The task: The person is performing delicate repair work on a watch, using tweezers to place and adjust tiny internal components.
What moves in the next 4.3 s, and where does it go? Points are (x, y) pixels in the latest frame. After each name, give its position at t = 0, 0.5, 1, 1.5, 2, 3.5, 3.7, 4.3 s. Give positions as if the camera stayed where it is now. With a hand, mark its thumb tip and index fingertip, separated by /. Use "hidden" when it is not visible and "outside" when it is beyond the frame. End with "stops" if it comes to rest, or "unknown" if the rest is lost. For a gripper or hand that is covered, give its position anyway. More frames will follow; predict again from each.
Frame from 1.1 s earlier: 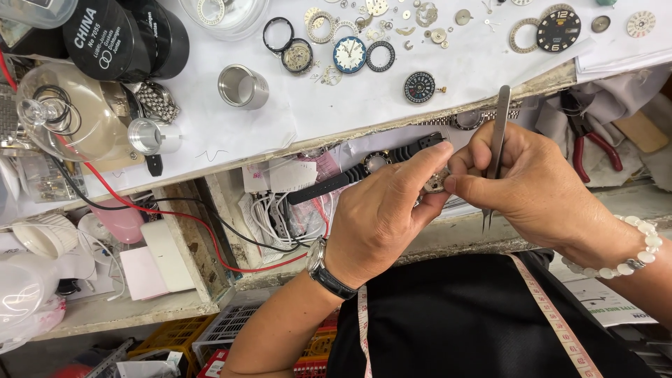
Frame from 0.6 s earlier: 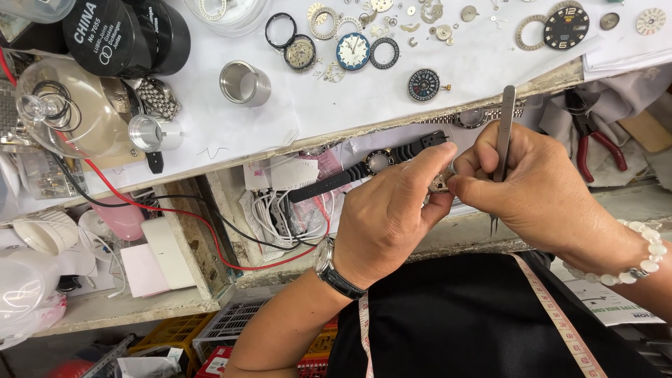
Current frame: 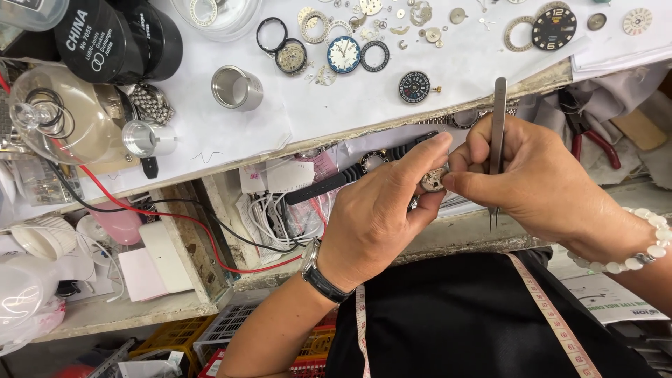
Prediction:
steel tweezers: (497, 152) (493, 157) (505, 157) (517, 168) (502, 181) (488, 185) (489, 185) (596, 159)
round watch movement: (434, 180) (432, 178) (435, 179) (436, 155) (424, 15) (353, 101) (352, 102) hidden
silver metal spacer ring: (434, 180) (432, 178) (436, 180) (441, 156) (437, 6) (356, 98) (353, 98) (385, 120)
left hand: (434, 178)/(439, 144) (438, 183)/(426, 147) (439, 185)/(435, 145) (454, 169)/(452, 135) (454, 38)/outside (376, 114)/(364, 82) (372, 111)/(358, 80) (409, 132)/(389, 92)
right hand: (450, 176)/(481, 165) (450, 185)/(480, 166) (453, 187)/(486, 174) (464, 185)/(472, 175) (456, 191)/(465, 183) (446, 196)/(454, 187) (446, 197)/(452, 186) (614, 137)/(557, 101)

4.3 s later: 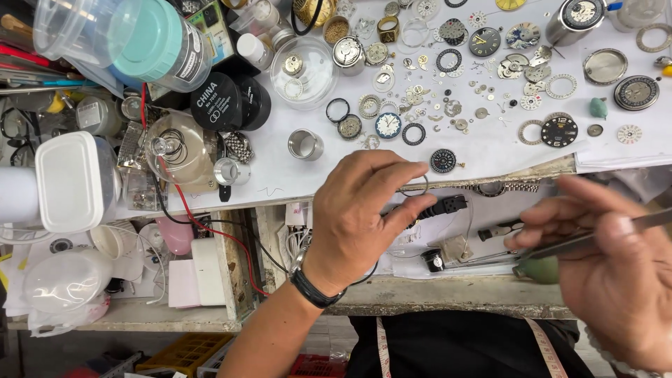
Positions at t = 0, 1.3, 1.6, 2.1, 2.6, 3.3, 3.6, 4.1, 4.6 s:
steel tweezers: (593, 239) (484, 282) (479, 274) (524, 257) (388, 189) (390, 167) (447, 105) (472, 192) (457, 198)
silver metal spacer ring: (414, 185) (420, 243) (429, 242) (375, 229) (334, 227) (335, 227) stops
thin black plastic ring: (337, 109) (337, 109) (337, 109) (337, 109) (337, 109) (340, 103) (377, 105) (391, 201) (387, 201)
left hand: (432, 196)/(419, 165) (403, 247)/(423, 225) (413, 248)/(431, 224) (359, 239)/(373, 216) (318, 236)/(334, 211) stops
right hand: (606, 223)/(561, 187) (433, 260)/(451, 250) (433, 253)/(448, 246) (501, 272)/(501, 204) (385, 175)/(363, 170) (380, 153)/(369, 149) (445, 110)/(442, 102) (464, 191)/(453, 194) (460, 193)/(456, 197)

